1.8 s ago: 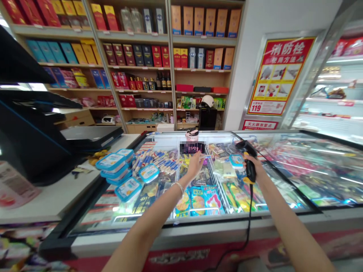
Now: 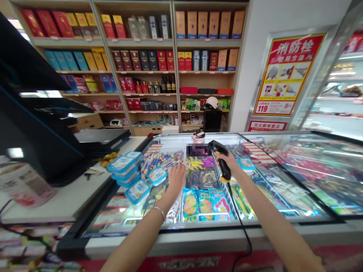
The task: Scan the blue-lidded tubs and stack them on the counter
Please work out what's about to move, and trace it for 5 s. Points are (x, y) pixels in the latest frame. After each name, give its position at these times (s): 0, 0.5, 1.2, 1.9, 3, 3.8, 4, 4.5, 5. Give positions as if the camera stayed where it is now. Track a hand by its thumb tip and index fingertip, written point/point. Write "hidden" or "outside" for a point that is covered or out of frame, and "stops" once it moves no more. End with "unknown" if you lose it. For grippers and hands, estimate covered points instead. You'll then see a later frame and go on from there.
black and yellow barcode scanner: (222, 159) (214, 173) (214, 175) (215, 174) (268, 162) (267, 163) (267, 163) (267, 159) (219, 169)
small blue-wrapped snack stick: (178, 163) (178, 166) (182, 165) (184, 163) (225, 152) (228, 153) (227, 154) hidden hidden
left hand: (184, 172)/(184, 170) (185, 173)/(183, 173) (184, 167)/(182, 168) (186, 166)/(185, 166) (225, 157)/(226, 155) (229, 157)/(229, 155) (229, 158)/(229, 156) (190, 141)/(192, 136) (182, 165)/(183, 165)
right hand: (216, 156)/(219, 154) (206, 169)/(211, 163) (205, 173)/(211, 164) (206, 171)/(212, 164) (267, 157)/(269, 162) (263, 157)/(265, 160) (263, 158)/(264, 160) (265, 154)/(264, 157) (212, 165)/(214, 163)

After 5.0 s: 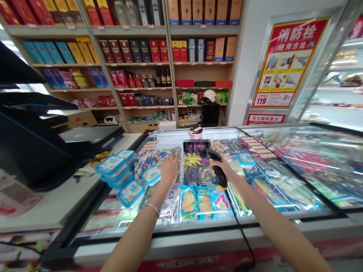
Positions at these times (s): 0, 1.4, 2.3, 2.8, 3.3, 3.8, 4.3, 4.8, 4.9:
black and yellow barcode scanner: (218, 166) (215, 171) (215, 171) (215, 172) (225, 162) (275, 157) (273, 155) stops
small blue-wrapped snack stick: (174, 156) (187, 166) (185, 159) (185, 159) (186, 162) (218, 153) (226, 149) stops
left hand: (178, 163)/(180, 163) (188, 168)/(188, 167) (185, 163)/(189, 158) (185, 163)/(188, 159) (189, 164)/(187, 163) (222, 154)/(220, 154) (229, 153)/(229, 153) stops
right hand: (210, 162)/(212, 160) (206, 168)/(212, 161) (206, 169)/(212, 162) (206, 169)/(212, 162) (218, 157)/(222, 154) (273, 152)/(274, 154) (272, 150)/(272, 154) stops

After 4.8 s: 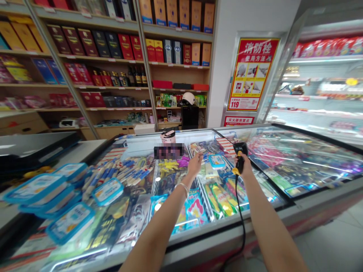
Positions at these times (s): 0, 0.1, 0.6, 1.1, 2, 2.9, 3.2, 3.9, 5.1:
black and yellow barcode scanner: (240, 156) (240, 157) (227, 152) (192, 166) (182, 177) (181, 179) stops
small blue-wrapped snack stick: hidden hidden hidden (139, 174) (147, 174) (148, 174) stops
left hand: (202, 157)/(203, 155) (202, 156)/(203, 155) (152, 171)/(155, 166) (140, 181)/(142, 180) (150, 177)/(151, 177) (148, 177)/(145, 170) (149, 178)/(146, 170) (147, 175)/(144, 170) (146, 174)/(147, 171)
right hand: (238, 152)/(240, 155) (238, 152)/(240, 155) (223, 148)/(224, 147) (185, 162)/(189, 160) (172, 176)/(180, 167) (171, 179)/(179, 167) stops

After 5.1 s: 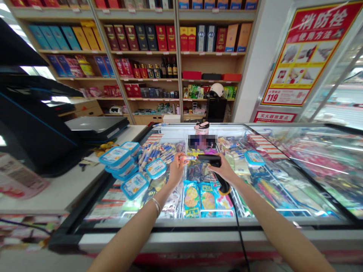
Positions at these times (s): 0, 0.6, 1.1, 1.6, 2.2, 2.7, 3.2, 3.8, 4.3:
black and yellow barcode scanner: (217, 169) (217, 169) (217, 169) (249, 163) (285, 157) (283, 157) (251, 160) (210, 164) (208, 169)
small blue-wrapped snack stick: (187, 158) (186, 157) (185, 156) (212, 154) (232, 147) (231, 146) hidden hidden hidden
left hand: (184, 157)/(184, 155) (183, 156)/(184, 155) (183, 157)/(184, 155) (210, 157)/(213, 152) (232, 148)/(232, 146) (230, 146)/(229, 146) (206, 139)/(211, 138) (180, 158)/(178, 160) (178, 160)/(176, 161)

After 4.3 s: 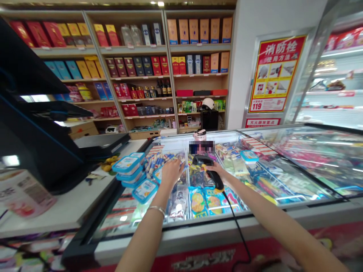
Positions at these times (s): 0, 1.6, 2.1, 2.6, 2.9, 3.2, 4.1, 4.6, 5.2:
black and yellow barcode scanner: (210, 168) hidden hidden (212, 170) (212, 170) (212, 171) (213, 170) (271, 148) (278, 155)
small blue-wrapped snack stick: hidden (178, 158) (181, 161) (180, 158) (180, 158) (180, 159) (180, 158) (195, 159) (225, 151)
left hand: (183, 164)/(180, 166) (178, 164)/(181, 161) (180, 160)/(183, 160) (177, 163)/(180, 155) (178, 162)/(179, 153) (179, 161)/(180, 152) (180, 161)/(181, 155) (197, 161)/(197, 160) (228, 151)/(227, 151)

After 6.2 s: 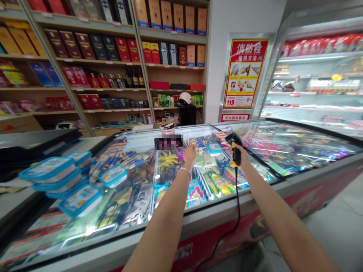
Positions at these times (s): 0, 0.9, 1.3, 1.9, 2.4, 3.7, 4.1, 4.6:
black and yellow barcode scanner: (226, 144) (201, 138) (179, 153) (181, 156) (174, 160) (167, 167) (164, 170) (164, 170)
small blue-wrapped snack stick: hidden hidden hidden (129, 157) (142, 151) (136, 156) (139, 157) (139, 157)
left hand: (194, 146)/(196, 147) (135, 160)/(135, 158) (134, 164)/(136, 163) (131, 162)/(134, 160) (142, 156)/(143, 150) (140, 156)/(140, 152) (142, 158)/(142, 154) (145, 160)/(145, 156)

